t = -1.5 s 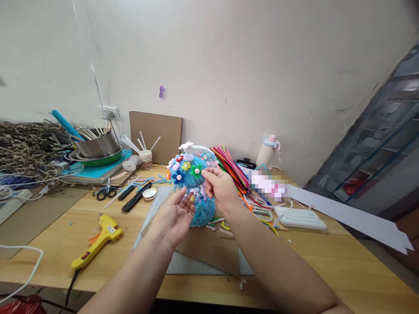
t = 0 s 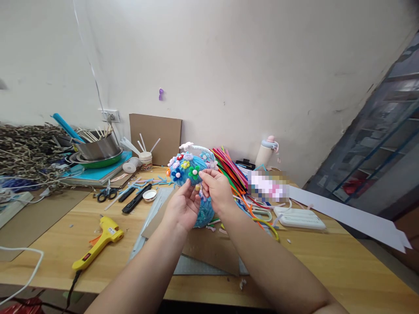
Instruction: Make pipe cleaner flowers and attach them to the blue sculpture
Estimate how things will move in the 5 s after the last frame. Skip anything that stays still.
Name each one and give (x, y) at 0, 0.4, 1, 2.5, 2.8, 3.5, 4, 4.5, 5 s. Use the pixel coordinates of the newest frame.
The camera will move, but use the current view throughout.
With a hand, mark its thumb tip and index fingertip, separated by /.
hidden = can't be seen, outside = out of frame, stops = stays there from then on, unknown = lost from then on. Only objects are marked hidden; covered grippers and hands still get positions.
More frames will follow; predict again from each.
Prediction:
green pipe cleaner flower: (194, 173) (194, 174) (206, 167) (197, 183) (195, 184) (196, 183) (198, 183) (198, 182) (217, 175)
left hand: (190, 181)/(192, 181) (190, 183)/(191, 182) (190, 185)/(190, 184) (192, 188)/(191, 185) (193, 187)/(190, 186) (193, 188)/(191, 187) (192, 188)/(189, 184) (193, 188)/(190, 183) (198, 189)/(195, 187)
right hand: (200, 172)/(202, 176) (200, 173)/(202, 177) (209, 168)/(214, 176) (204, 182)/(204, 185) (202, 183)/(202, 186) (203, 183)/(203, 186) (205, 182)/(204, 185) (205, 182)/(204, 185) (221, 178)/(221, 181)

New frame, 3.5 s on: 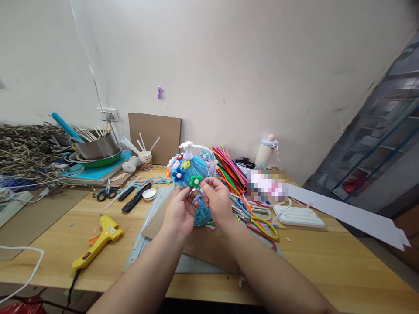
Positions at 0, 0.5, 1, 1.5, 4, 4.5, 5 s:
green pipe cleaner flower: (196, 181) (197, 182) (197, 181) (216, 174) (228, 192) (227, 188) (230, 191)
blue flower-covered sculpture: (193, 186) (193, 186) (193, 186) (194, 186) (199, 195) (198, 190) (197, 190)
left hand: (193, 187)/(190, 185) (192, 187)/(189, 183) (192, 187)/(189, 182) (198, 188)/(195, 186) (179, 209)/(173, 199) (180, 203)/(178, 191) (176, 197)/(172, 189)
right hand: (203, 182)/(203, 184) (204, 181)/(204, 184) (204, 181)/(203, 184) (220, 177)/(220, 180) (229, 192)/(231, 193) (229, 193)/(230, 193) (232, 195)/(232, 195)

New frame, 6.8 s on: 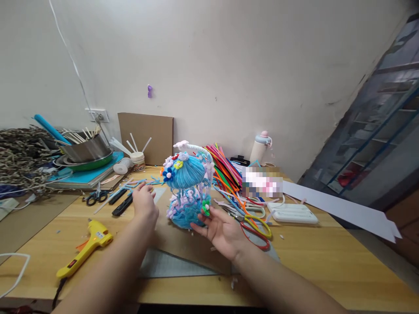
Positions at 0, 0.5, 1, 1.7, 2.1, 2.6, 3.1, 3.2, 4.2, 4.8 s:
green pipe cleaner flower: (206, 208) (191, 176) (195, 168) (187, 176) (186, 177) (186, 178) (185, 177) (185, 178) (185, 177) (190, 176)
left hand: (153, 188)/(148, 183) (179, 190)/(180, 189) (181, 181)/(186, 181) (181, 184)/(184, 182) (182, 184)/(185, 181) (182, 185)/(185, 182) (184, 186)/(184, 182) (184, 186)/(184, 182) (183, 185)/(182, 184) (185, 184)/(184, 181)
right hand: (210, 208)/(210, 208) (197, 175)/(200, 180) (199, 168)/(203, 174) (192, 173)/(196, 177) (191, 174)/(195, 178) (192, 174)/(195, 174) (188, 179)/(187, 178) (189, 179)/(187, 178) (199, 179)/(197, 181) (191, 177)/(189, 178)

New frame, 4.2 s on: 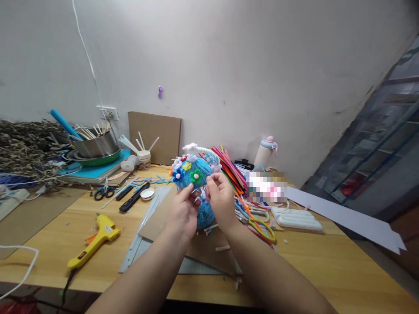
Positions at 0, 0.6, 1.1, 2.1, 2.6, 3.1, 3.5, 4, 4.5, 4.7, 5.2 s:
green pipe cleaner flower: (196, 176) (198, 176) (201, 165) stops
blue flower-covered sculpture: (196, 189) (197, 189) (197, 188) (195, 189) (191, 182) stops
bundle of multicolored pipe cleaners: (231, 169) (231, 169) (231, 169) (231, 169) (231, 169) (231, 169) (231, 169) (231, 169) (231, 169) (226, 158) (228, 154)
left hand: (193, 184)/(192, 183) (196, 183)/(194, 180) (201, 189)/(196, 183) (180, 214)/(175, 201) (187, 213)/(178, 201) (169, 200)/(161, 194) (162, 200)/(155, 193) (164, 202)/(158, 194) (166, 203)/(161, 195) (167, 203)/(162, 195) (172, 204)/(166, 197)
right hand: (210, 179)/(207, 181) (202, 177)/(200, 177) (219, 179)/(216, 175) (222, 202)/(213, 202) (214, 189)/(207, 186) (229, 184)/(229, 184) (281, 179)/(277, 190) (228, 234)/(232, 232) (234, 184)/(232, 182) (220, 174)/(233, 161) (229, 167)/(230, 155)

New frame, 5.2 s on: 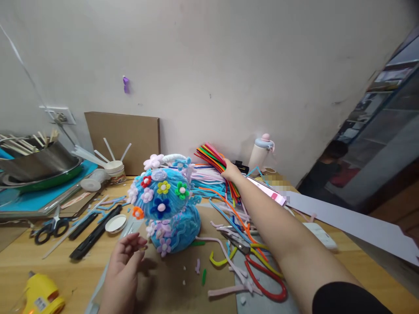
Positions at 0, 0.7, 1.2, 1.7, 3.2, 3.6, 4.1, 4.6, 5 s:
blue flower-covered sculpture: (169, 207) (169, 207) (169, 207) (169, 207) (169, 207) (176, 207) stops
bundle of multicolored pipe cleaners: (219, 164) (224, 179) stops
light blue pipe cleaner: hidden hidden (202, 173) (227, 149) (210, 225) (210, 248) (235, 251) (324, 278) (324, 302)
left hand: (145, 247)/(137, 235) (144, 249)/(139, 237) (146, 248)/(140, 237) (147, 248)/(142, 238) (143, 242)/(149, 234) (148, 229)/(155, 225) (139, 264)/(139, 249) outside/(83, 296) (103, 276)/(106, 254)
right hand: (222, 175)/(222, 160) (209, 190)/(208, 191) (209, 177)/(209, 177) (231, 153)/(231, 153) (205, 202)/(200, 203) (209, 220)/(208, 220) (234, 227)/(235, 225) (318, 289)/(305, 268) (317, 293)/(303, 270)

